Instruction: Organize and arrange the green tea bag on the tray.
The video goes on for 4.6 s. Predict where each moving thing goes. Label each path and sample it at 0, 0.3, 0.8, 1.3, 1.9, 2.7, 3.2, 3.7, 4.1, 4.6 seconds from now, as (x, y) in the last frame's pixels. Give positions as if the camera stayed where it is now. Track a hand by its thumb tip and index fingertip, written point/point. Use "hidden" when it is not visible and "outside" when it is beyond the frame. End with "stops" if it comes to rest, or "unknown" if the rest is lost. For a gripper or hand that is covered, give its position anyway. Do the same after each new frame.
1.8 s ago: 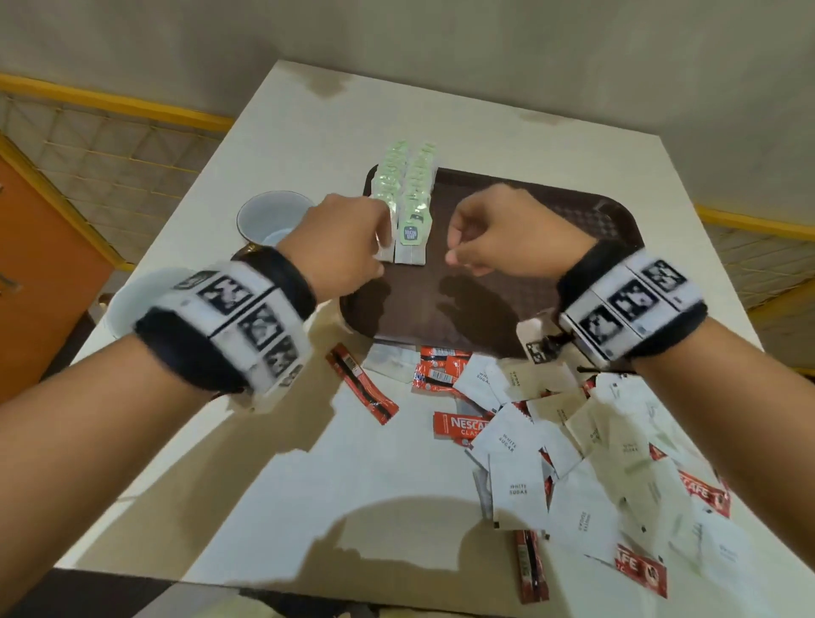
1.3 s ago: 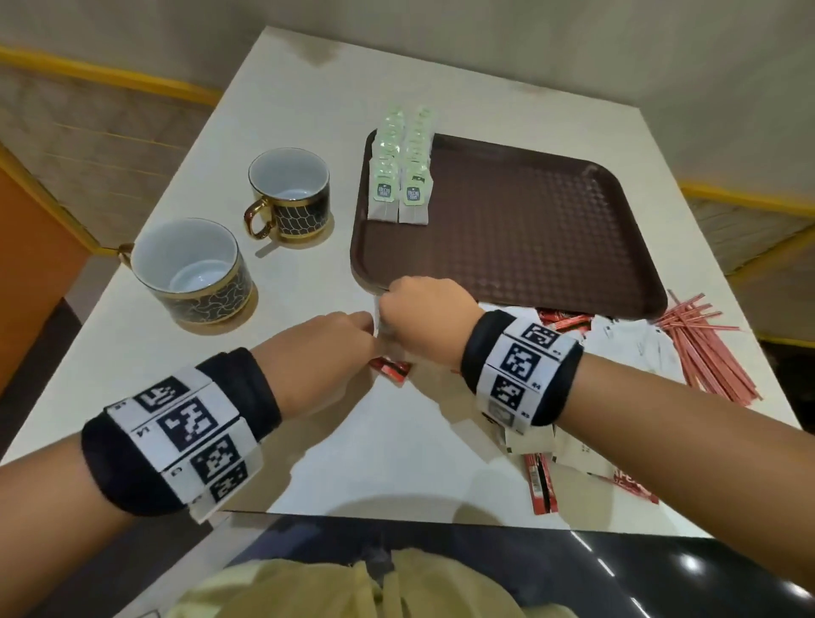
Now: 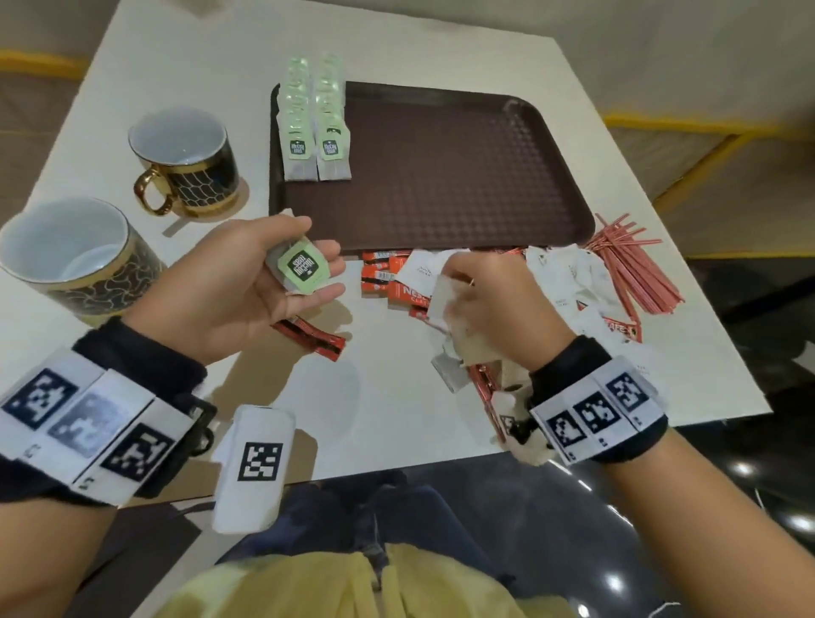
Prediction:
green tea bag stack: (298, 264) (287, 276) (258, 295) (296, 269) (280, 263) (341, 289) (344, 287) (324, 282) (301, 276) (301, 270)
green tea bag: (450, 371) (450, 371) (450, 371) (450, 371) (450, 371) (450, 371) (442, 312) (354, 289) hidden hidden
green tea bag: hidden hidden hidden hidden hidden hidden hidden hidden (443, 268) (424, 280)
white sugar packet: (422, 271) (390, 296) (423, 277) (423, 277) (423, 277) (423, 277) (423, 277) hidden hidden hidden
white sugar packet: hidden hidden hidden hidden (457, 272) (457, 272) (457, 272) (423, 276) (404, 314) (415, 337)
bunch of red Nescafe coffee sticks: hidden hidden hidden hidden hidden hidden hidden (467, 346) (420, 390) (433, 385)
left hand: (311, 216)/(313, 222) (289, 243)/(298, 248) (265, 263)/(270, 265) (303, 233)/(326, 237) (299, 229)/(310, 229) (375, 281)/(388, 265) (374, 271)/(375, 242) (354, 272)/(357, 239) (328, 261)/(333, 246) (330, 258)/(332, 228)
right hand: (462, 299)/(450, 296) (376, 291)/(383, 271) (378, 250)/(370, 232) (369, 309)/(363, 315) (334, 336)/(326, 334) (462, 383)/(460, 351) (458, 304)/(457, 321) (425, 255)/(413, 246) (402, 346)/(415, 346) (435, 258)/(437, 270)

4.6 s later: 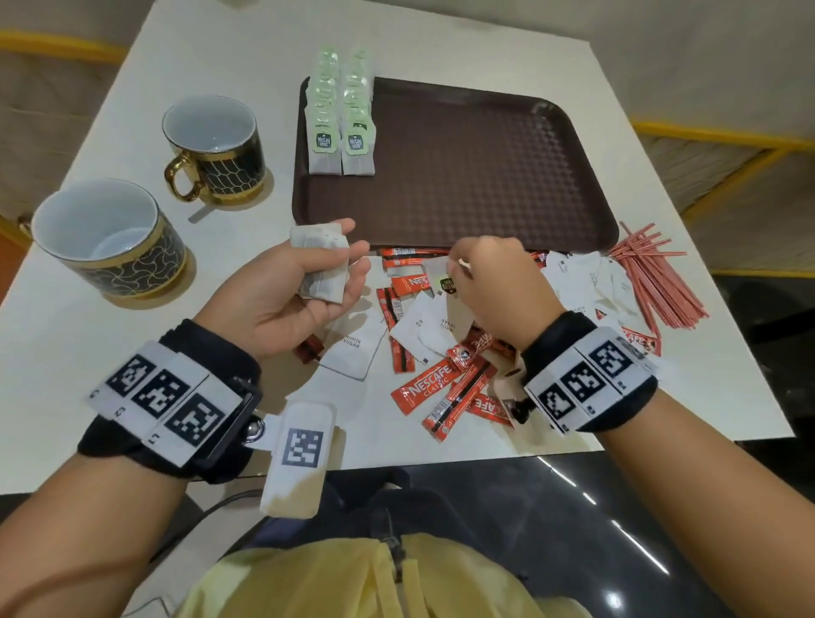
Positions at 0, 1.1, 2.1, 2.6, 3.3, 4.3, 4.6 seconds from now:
green tea bag stack: (321, 261) (338, 250) (314, 244) (327, 244) (343, 239) (289, 233) (287, 232)
green tea bag: (442, 278) (354, 244) (328, 239) (341, 243) hidden hidden hidden
green tea bag: hidden hidden (448, 301) (427, 256) (374, 221) (304, 216) (304, 213)
green tea bag: hidden hidden hidden hidden hidden (385, 274) (376, 289)
red Nescafe coffee stick: (410, 284) (422, 282) (337, 320) stops
left hand: (351, 251)/(355, 221) (365, 231)/(372, 213) (337, 217)/(343, 199) (351, 223)/(355, 205) (389, 237)/(391, 211) (313, 214)/(328, 206) (310, 209)/(323, 201)
right hand: (455, 257)/(456, 270) (452, 276)/(434, 270) (471, 315)/(441, 286) (443, 264)/(438, 247) (373, 186)/(374, 192) (400, 276)/(398, 288) (387, 308)/(396, 294)

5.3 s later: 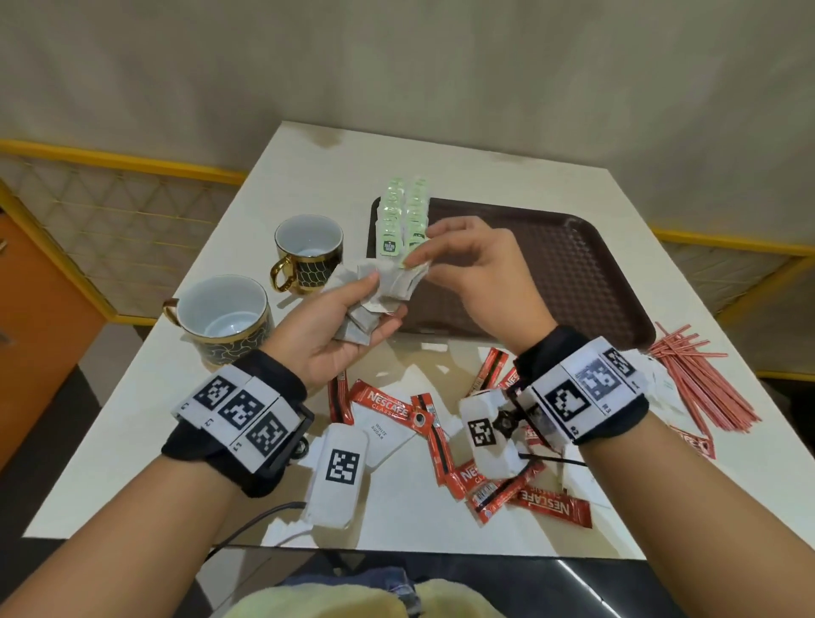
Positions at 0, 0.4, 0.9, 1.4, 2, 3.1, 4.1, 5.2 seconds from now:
green tea bag stack: (369, 297) (350, 276) (372, 238) (372, 246) (315, 260) (334, 265) (324, 269) (329, 259)
green tea bag: (405, 279) (385, 265) (428, 253) (456, 247) (401, 259) (416, 259) (417, 274) (416, 254)
green tea bag: hidden hidden (397, 202) (442, 238) (384, 239) (390, 240) (389, 244) (389, 252)
left hand: (380, 275)/(392, 271) (372, 270)/(377, 252) (393, 241)/(394, 222) (409, 242)/(403, 225) (344, 255)/(343, 236) (361, 261)/(362, 245) (353, 262)/(355, 248) (356, 253)/(358, 241)
right hand: (418, 270)/(408, 255) (417, 253)/(391, 236) (431, 251)/(423, 254) (442, 266)/(433, 257) (389, 251)/(408, 247) (422, 270)/(422, 247) (390, 270)/(386, 247) (415, 275)/(413, 231)

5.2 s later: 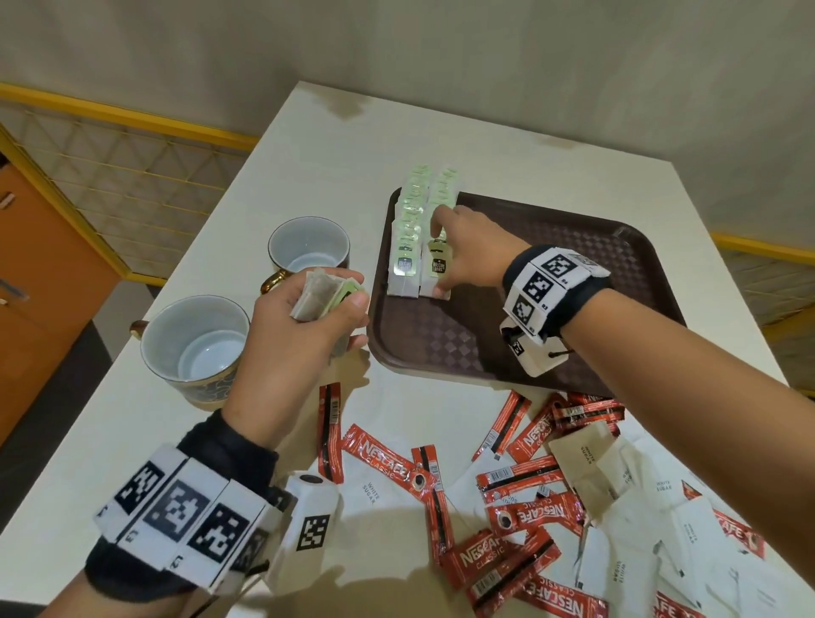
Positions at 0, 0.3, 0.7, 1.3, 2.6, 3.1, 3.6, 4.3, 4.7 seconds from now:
green tea bag stack: (325, 296) (379, 304) (404, 309) (417, 291) (327, 311) (333, 319) (342, 324) (405, 305) (407, 301)
green tea bag: hidden (397, 283) (444, 280) (438, 275) (393, 301) (435, 288) (435, 279) hidden hidden
left hand: (359, 290)/(363, 273) (391, 278)/(407, 272) (417, 267)/(442, 263) (417, 242)/(443, 239) (362, 302)/(364, 279) (369, 313)/(370, 291) (375, 318)/(378, 298) (427, 304)/(434, 279) (428, 295)/(436, 278)
right hand: (432, 294)/(435, 239) (421, 233)/(428, 238) (448, 286)/(461, 274) (444, 277)/(442, 277) (396, 297)/(399, 296) (441, 284)/(437, 268) (440, 285)/(449, 258) (421, 294)/(418, 271) (431, 314)/(438, 290)

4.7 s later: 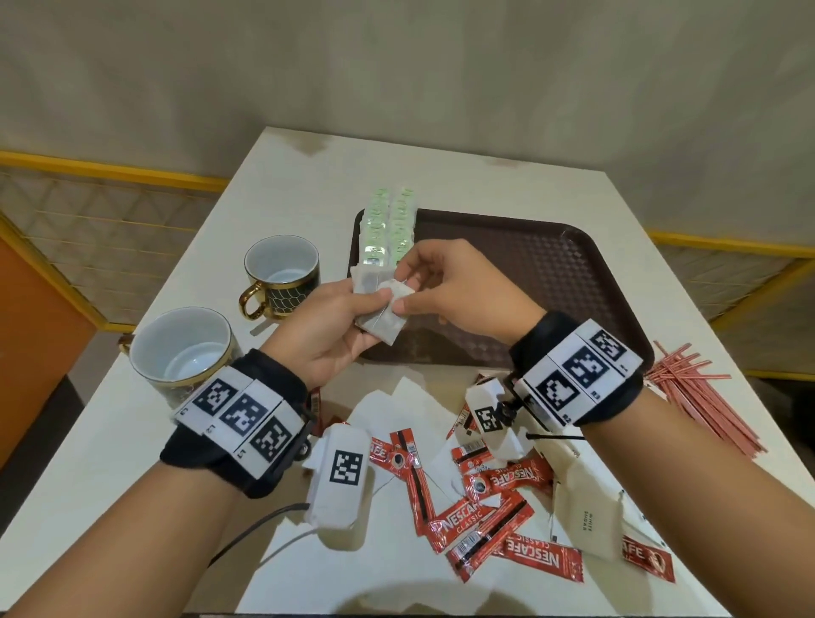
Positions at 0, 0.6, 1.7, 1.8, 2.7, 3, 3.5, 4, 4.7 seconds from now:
green tea bag stack: (372, 296) (325, 296) (327, 301) (325, 299) (369, 289) (378, 292) (374, 292) (374, 274) (375, 249)
green tea bag: (388, 312) (400, 282) (398, 298) (400, 294) (406, 283) hidden hidden hidden hidden
green tea bag: hidden hidden hidden hidden hidden (393, 282) (387, 308) (407, 261) (416, 261)
left hand: (388, 287)/(396, 275) (330, 278)/(351, 275) (331, 284)/(351, 282) (330, 283)/(351, 281) (367, 279)/(380, 275) (375, 271)/(392, 273) (380, 282)/(402, 271) (371, 266)/(393, 259) (369, 240)/(373, 236)
right hand: (392, 304)/(398, 284) (413, 274)/(407, 272) (382, 293)/(376, 275) (395, 289)/(391, 276) (393, 257)/(391, 249) (407, 272)/(408, 263) (404, 312)/(403, 311) (411, 280)/(418, 275) (416, 288)/(400, 266)

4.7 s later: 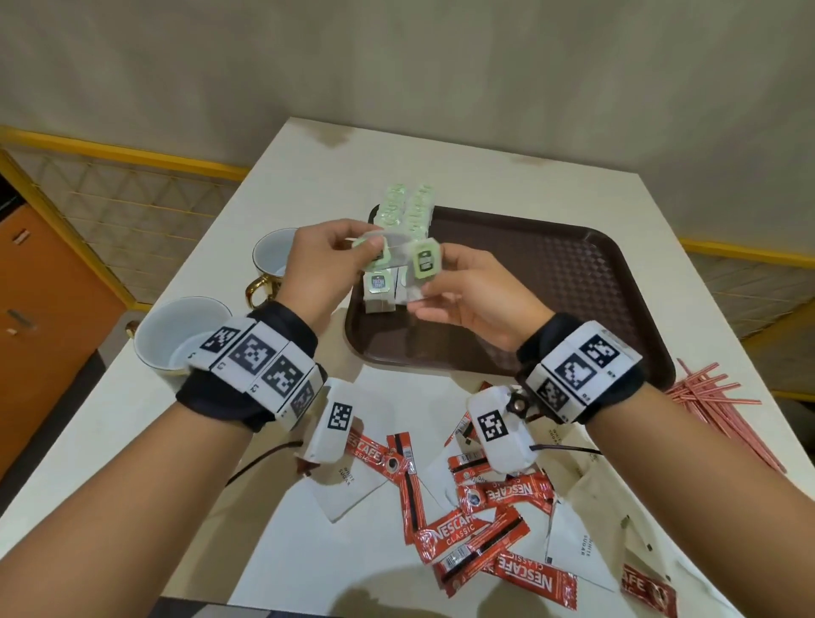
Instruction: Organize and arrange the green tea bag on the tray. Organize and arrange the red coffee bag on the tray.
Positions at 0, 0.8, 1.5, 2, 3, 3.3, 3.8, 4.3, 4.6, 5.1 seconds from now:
green tea bag stack: (382, 247) (388, 307) (386, 306) (384, 306) (375, 307) stops
green tea bag: (423, 262) (417, 289) (414, 288) (412, 287) (411, 298) (411, 298) (411, 298) (411, 298) (411, 298) hidden
white sugar packet: (346, 484) (346, 484) (346, 484) (346, 484) (374, 463) (382, 482) hidden hidden hidden hidden
red Nescafe coffee stick: (377, 455) (377, 455) (377, 455) (377, 455) (383, 425) (382, 422) (388, 443) hidden hidden hidden
bunch of red Nescafe coffee sticks: (471, 543) (471, 543) (471, 543) (471, 543) (471, 543) (462, 535) (463, 499) (500, 393) (489, 351) (412, 341)
left hand: (376, 238)/(381, 234) (382, 277)/(386, 272) (392, 306)/(386, 281) (382, 296)/(388, 269) (353, 464)/(374, 414) (363, 470)/(381, 444) (417, 458)/(412, 411) (490, 348)/(476, 338) (489, 389)/(510, 374) (444, 328)/(444, 356)
right hand: (422, 290)/(407, 266) (414, 304)/(425, 283) (410, 310)/(410, 288) (410, 303)/(417, 284) (490, 419)/(483, 419) (479, 565)/(461, 487) (483, 495)/(487, 499) (492, 380)/(481, 391) (487, 359)/(471, 375) (399, 466)/(424, 451)

